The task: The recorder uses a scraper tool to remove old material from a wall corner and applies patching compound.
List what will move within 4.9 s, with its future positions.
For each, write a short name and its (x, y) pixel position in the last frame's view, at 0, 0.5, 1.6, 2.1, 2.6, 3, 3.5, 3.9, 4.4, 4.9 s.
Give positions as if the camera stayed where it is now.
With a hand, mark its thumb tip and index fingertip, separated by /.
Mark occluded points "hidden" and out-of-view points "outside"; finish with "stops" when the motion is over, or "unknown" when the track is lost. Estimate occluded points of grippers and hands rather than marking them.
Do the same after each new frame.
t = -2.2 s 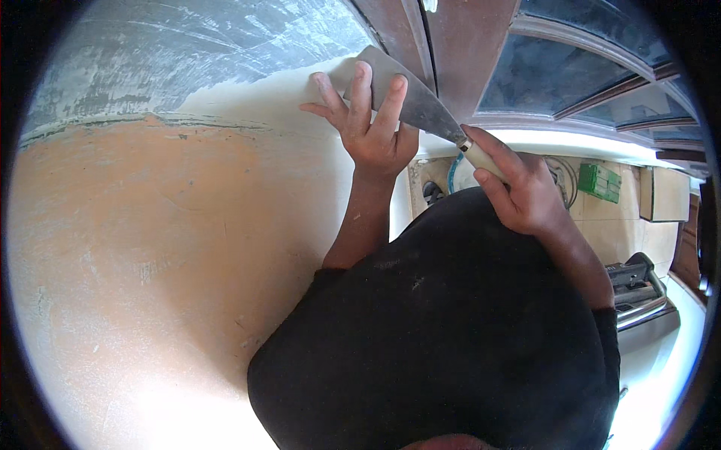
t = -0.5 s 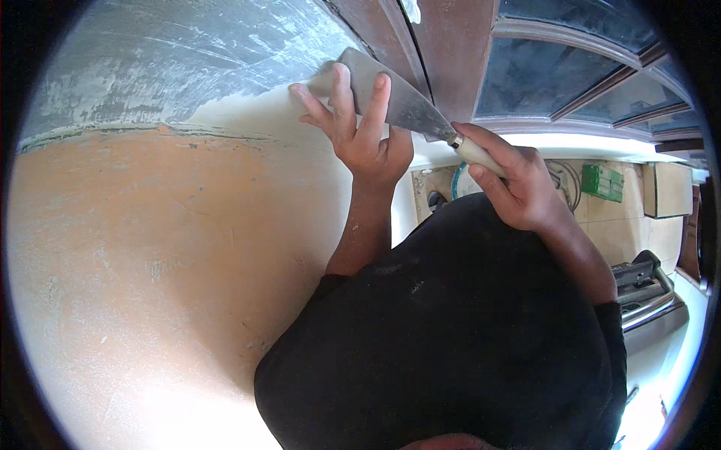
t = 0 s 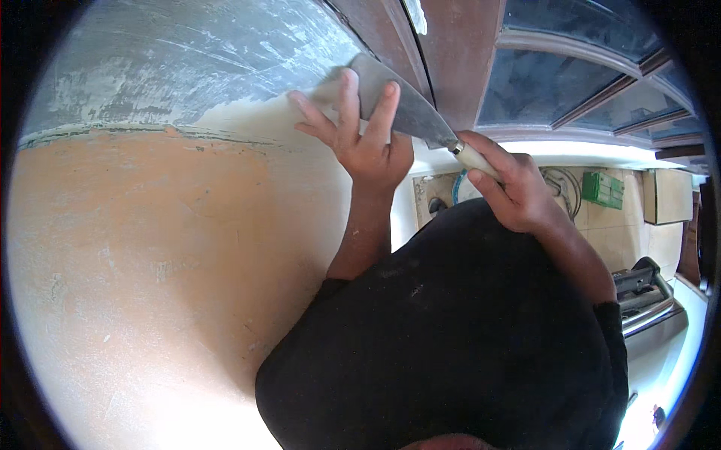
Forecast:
metal scraper with pale handle: (428, 123) (423, 119) (420, 116) (445, 130) (450, 132) (445, 130) (441, 136) (433, 132) (429, 135) (420, 135)
left hand: (382, 125)/(385, 83) (379, 127)/(396, 84) (372, 123)/(382, 78) (439, 132)/(407, 98) (455, 146)/(405, 95) (449, 143)/(393, 92) (445, 145)/(388, 97) (440, 143)/(382, 95) (436, 146)/(377, 95) (426, 141)/(365, 95)
right hand: (472, 172)/(459, 131) (470, 171)/(456, 128) (473, 173)/(459, 127) (501, 189)/(492, 148) (514, 199)/(497, 156) (511, 191)/(493, 152) (505, 191)/(485, 155) (502, 192)/(482, 153) (493, 192)/(475, 154) (486, 191)/(464, 154)

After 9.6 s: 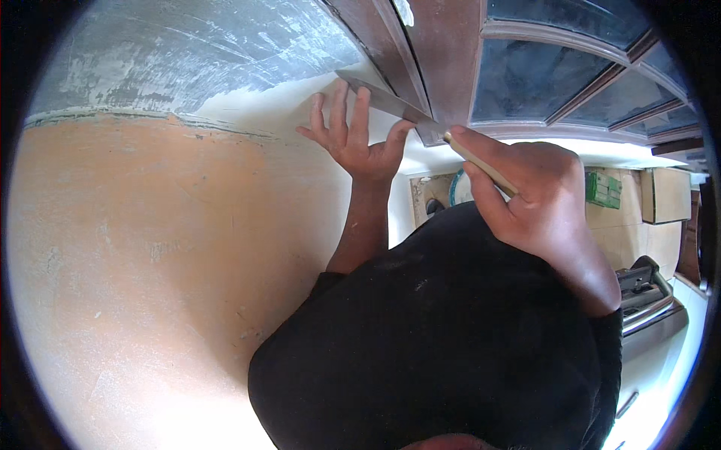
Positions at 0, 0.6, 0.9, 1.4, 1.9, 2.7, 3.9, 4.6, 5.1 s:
metal scraper with pale handle: (421, 119) (419, 119) (437, 121) (435, 123) (420, 121) (405, 119) (403, 120) (431, 131) (542, 149)
left hand: (419, 121)/(367, 89) (416, 120)/(366, 88) (423, 122)/(369, 86) (429, 123)/(380, 86) (417, 120)/(364, 86) (411, 122)/(355, 89) (403, 120)/(351, 90) (406, 141)/(348, 94) (411, 146)/(394, 137)
right hand: (479, 164)/(462, 134) (484, 165)/(462, 131) (499, 172)/(481, 134) (504, 179)/(483, 141) (492, 176)/(467, 139) (481, 177)/(457, 137) (474, 178)/(451, 141) (497, 186)/(486, 152) (584, 191)/(581, 166)

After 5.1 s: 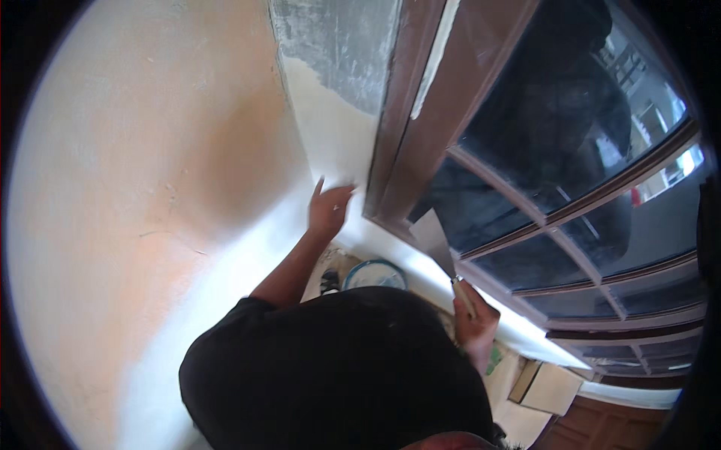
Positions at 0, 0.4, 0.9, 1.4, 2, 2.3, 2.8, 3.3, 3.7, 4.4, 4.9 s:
metal scraper with pale handle: (443, 256) (445, 283) (405, 268) (399, 232) (386, 182) (388, 184) (383, 181) stops
left hand: (361, 200)/(357, 186) (392, 240)/(389, 234) (379, 214)/(398, 234) (384, 200)/(380, 191) (379, 199)/(385, 137) (377, 208)/(388, 147) (376, 205)/(381, 135) (375, 206)/(381, 133) stops
right hand: (457, 302)/(465, 283) (463, 315)/(467, 298) (429, 300)/(432, 282) (410, 274)/(421, 250) (386, 231)/(398, 200) (387, 228)/(398, 200) (387, 228)/(394, 200) stops

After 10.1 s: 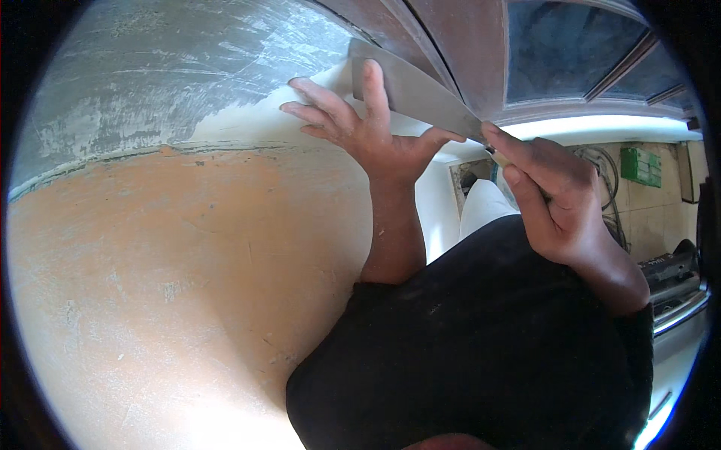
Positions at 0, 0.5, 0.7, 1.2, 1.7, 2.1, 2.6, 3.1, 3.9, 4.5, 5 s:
metal scraper with pale handle: (445, 109) (438, 106) (444, 108) (442, 106) (446, 107) (442, 107) (445, 115) (458, 107) (462, 102) (471, 96) (475, 96)
right hand: (519, 170)/(489, 131) (517, 165)/(487, 125) (517, 167)/(488, 126) (511, 166)/(488, 125) (517, 163)/(490, 123) (509, 166)/(484, 123) (509, 175)/(487, 130) (530, 176)/(500, 126) (537, 168)/(507, 121) (536, 163)/(508, 117) (539, 162)/(514, 117)

